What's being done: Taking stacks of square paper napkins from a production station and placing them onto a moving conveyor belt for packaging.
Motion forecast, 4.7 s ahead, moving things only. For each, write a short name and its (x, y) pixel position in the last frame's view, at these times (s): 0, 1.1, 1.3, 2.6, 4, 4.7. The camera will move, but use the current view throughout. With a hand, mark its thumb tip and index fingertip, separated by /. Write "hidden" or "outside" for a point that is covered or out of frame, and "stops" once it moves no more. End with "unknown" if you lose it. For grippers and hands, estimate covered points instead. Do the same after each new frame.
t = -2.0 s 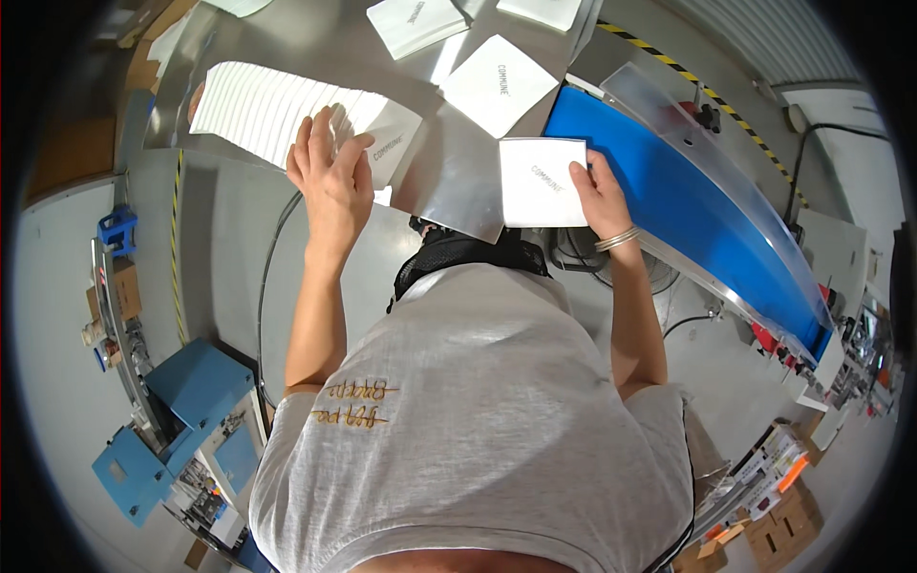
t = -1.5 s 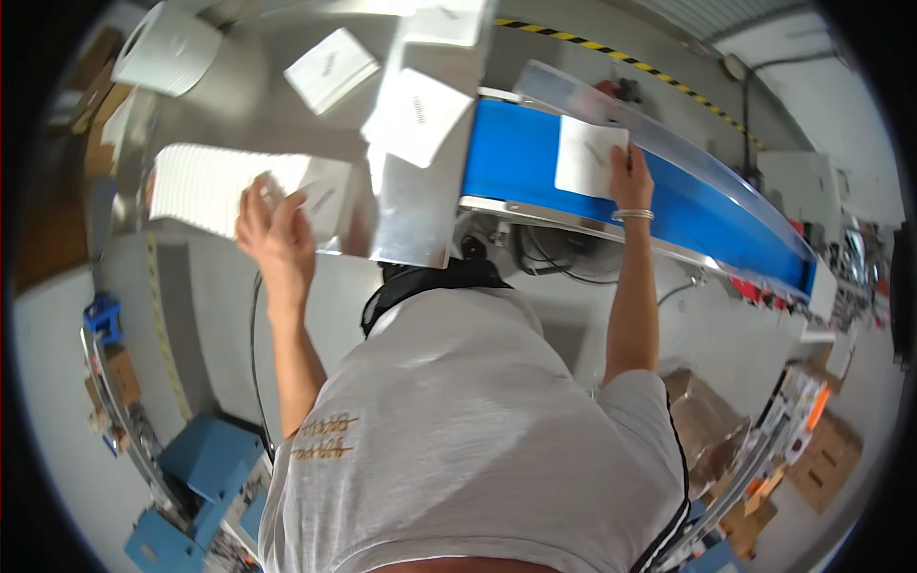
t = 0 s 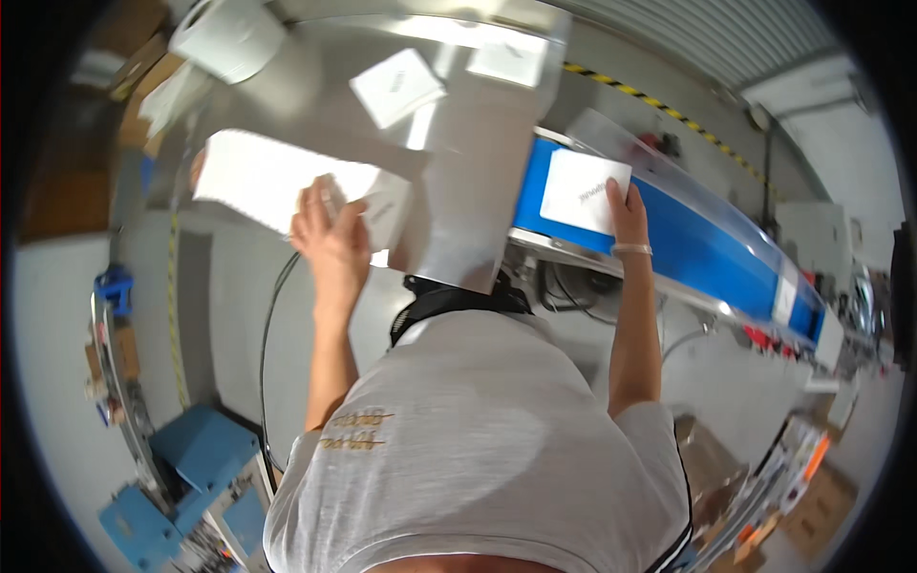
square white napkin stack: (585, 191) (732, 276) (732, 276) hidden hidden hidden
square white napkin stack: (397, 87) (389, 90) (397, 96) (683, 243) (683, 243) hidden
square white napkin stack: hidden hidden hidden hidden (389, 215) (461, 176)
left hand: (353, 223)/(358, 206) (359, 227)/(364, 209) (362, 227)/(366, 209) (359, 229)/(362, 199) (366, 230)/(367, 205) (348, 225)/(341, 186)
right hand: (603, 182)/(607, 186) (405, 88)/(434, 68) (410, 105)/(430, 88) (447, 199)/(442, 158) (412, 205)/(407, 187) (486, 153)/(480, 150)

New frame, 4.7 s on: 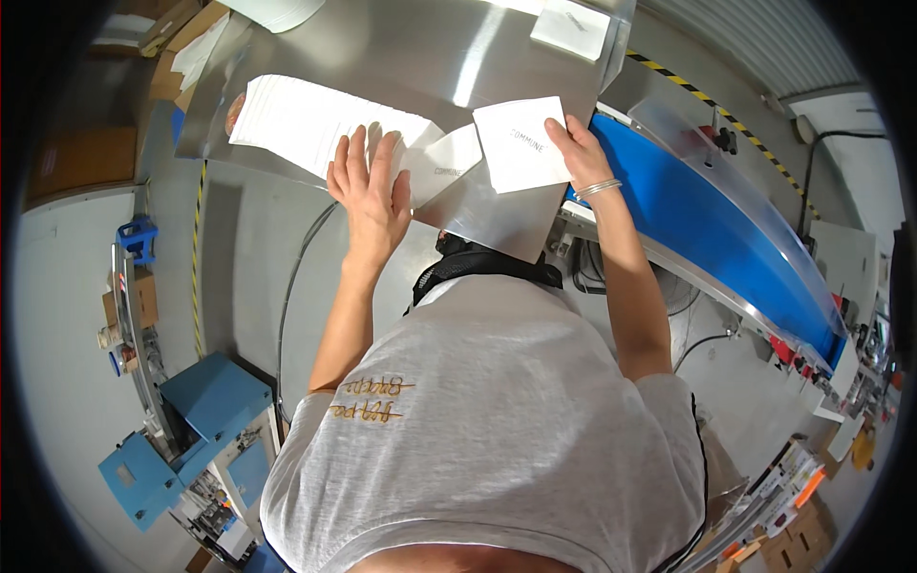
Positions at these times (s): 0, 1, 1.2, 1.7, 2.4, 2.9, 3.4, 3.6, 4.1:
square white napkin stack: (521, 143) (688, 200) (726, 232) (726, 232) (726, 232) (726, 232) hidden hidden hidden
square white napkin stack: (449, 162) (449, 162) (449, 162) (472, 206) (424, 172) (419, 167) (415, 165) (420, 164) (569, 158)
left hand: (398, 179)/(396, 138) (388, 183)/(391, 143) (399, 183)/(403, 142) (395, 186)/(412, 158) (412, 185)/(407, 168) (403, 183)/(405, 150) (402, 185)/(419, 164) (401, 187)/(420, 168) (382, 168)/(380, 139)
right hand: (546, 124)/(539, 120) (700, 200)/(721, 205) (647, 176)/(665, 159) (503, 183)/(504, 176) (440, 152)/(445, 138) (443, 153)/(450, 123) (450, 165)/(444, 130) (451, 166)/(447, 133) (582, 137)/(592, 140)

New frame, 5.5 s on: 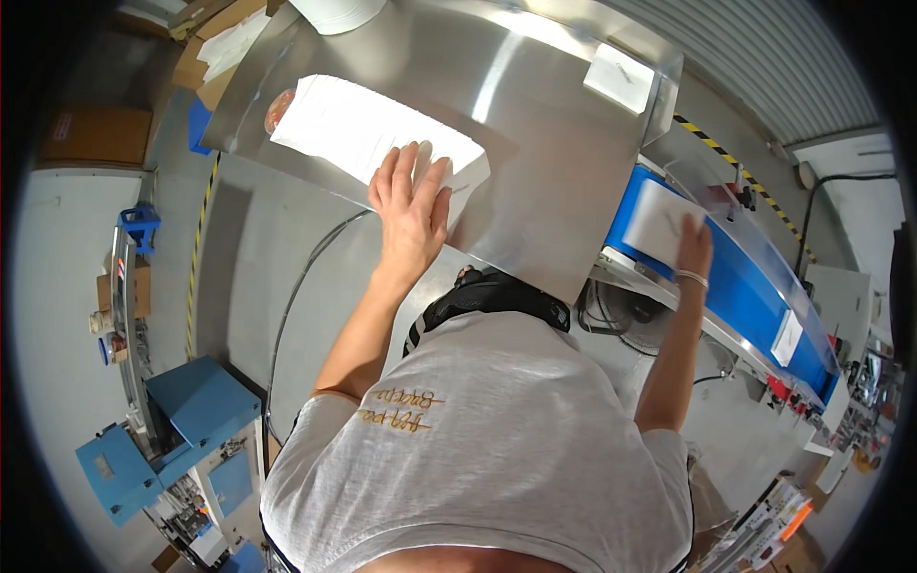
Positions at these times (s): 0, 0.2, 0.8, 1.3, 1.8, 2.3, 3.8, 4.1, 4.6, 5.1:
square white napkin stack: (662, 222) (804, 336) (804, 336) (804, 336) (804, 336) (804, 336) hidden hidden hidden hidden
square white napkin stack: hidden (473, 171) (520, 190) (713, 256) (713, 256) (713, 256) (713, 256) hidden hidden hidden
square white napkin stack: hidden hidden hidden (461, 166) (549, 187) (800, 343) (800, 343) (800, 343) (800, 343) hidden
square white napkin stack: hidden hidden hidden hidden hidden hidden (520, 176) (650, 209) (820, 367) (820, 367)
square white napkin stack: hidden hidden hidden hidden hidden hidden hidden hidden (413, 158) (627, 197)
left hand: (441, 194)/(446, 167) (442, 193)/(454, 171) (435, 193)/(438, 171) (426, 191)/(439, 167) (409, 180)/(415, 155) (416, 185)/(431, 166) (396, 171)/(398, 137) (380, 172)/(392, 142) (396, 181)/(412, 161) (376, 163)/(386, 135)
right hand: (684, 216)/(686, 220) (677, 217)/(706, 207) (541, 169)/(543, 162) (653, 196)/(682, 180) (567, 169)/(569, 160) (621, 195)/(642, 169) (562, 156)/(561, 157) (668, 201)/(678, 210) (451, 178)/(451, 136) (653, 190)/(656, 197)

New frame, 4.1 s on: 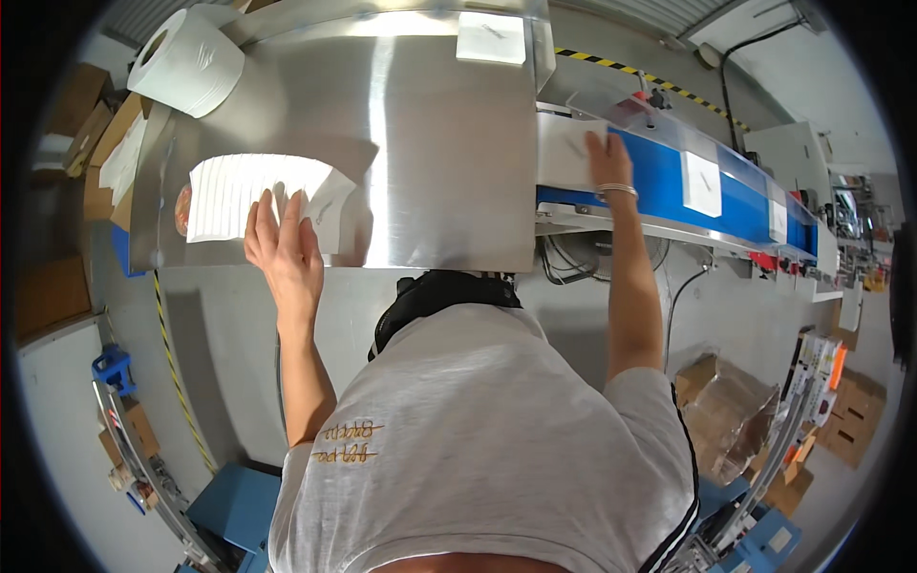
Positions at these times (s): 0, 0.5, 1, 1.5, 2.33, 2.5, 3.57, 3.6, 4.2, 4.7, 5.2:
long row of white napkins: (266, 198) (266, 198) (266, 198) (266, 198) (266, 198) (266, 198) (266, 198) (266, 198) (266, 198) (286, 194) (427, 178)
clear tub with red contents: (183, 211) (183, 211) (183, 211) (183, 211) (183, 211) (183, 211) (183, 211) (183, 211) (183, 211) (236, 199) (330, 198)
square white napkin stack: (570, 153) (800, 239) (800, 239) (800, 239) (800, 239) (800, 239) hidden hidden hidden hidden hidden
square white napkin stack: hidden (307, 214) (544, 151) (749, 216) (749, 216) (749, 216) (749, 216) (749, 216) hidden hidden hidden
square white napkin stack: hidden hidden hidden (330, 192) (625, 162) stops
square white napkin stack: hidden hidden hidden hidden hidden hidden (526, 149) (546, 150) (758, 217) stops
left hand: (299, 226)/(299, 194) (318, 229)/(324, 204) (293, 219)/(290, 189) (302, 222)/(309, 200) (288, 220)/(287, 191) (290, 223)/(293, 193) (274, 211)/(273, 190) (273, 211)/(272, 190) (267, 200)/(248, 182) (229, 174)/(236, 173) (515, 210)/(458, 158)
right hand: (588, 136)/(601, 140) (368, 203)/(353, 163) (569, 132)/(574, 137) (367, 195)/(356, 160) (577, 136)/(599, 123) (391, 184)/(383, 146) (544, 135)/(546, 145) (567, 135)/(568, 146) (338, 187)/(340, 141) (364, 179)/(366, 138) (487, 195)/(482, 152)

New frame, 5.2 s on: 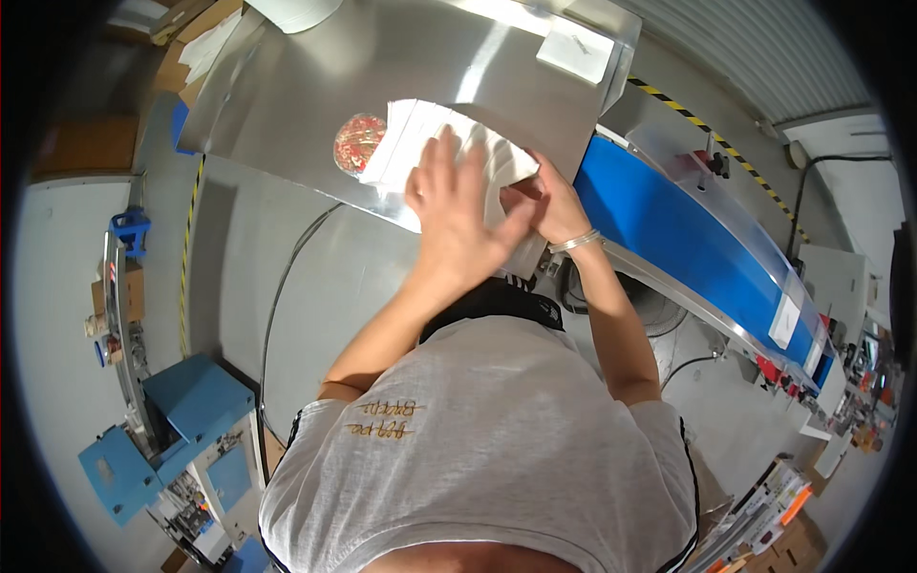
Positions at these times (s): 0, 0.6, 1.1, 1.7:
square white napkin stack: hidden (539, 195) (636, 208) (749, 280)
left hand: (522, 211)/(482, 144) (483, 212)/(500, 187) (468, 196)/(478, 160) (472, 202)/(490, 182)
right hand: (507, 190)/(518, 150) (527, 196)/(528, 158) (653, 183)/(653, 193) (518, 199)/(518, 158)

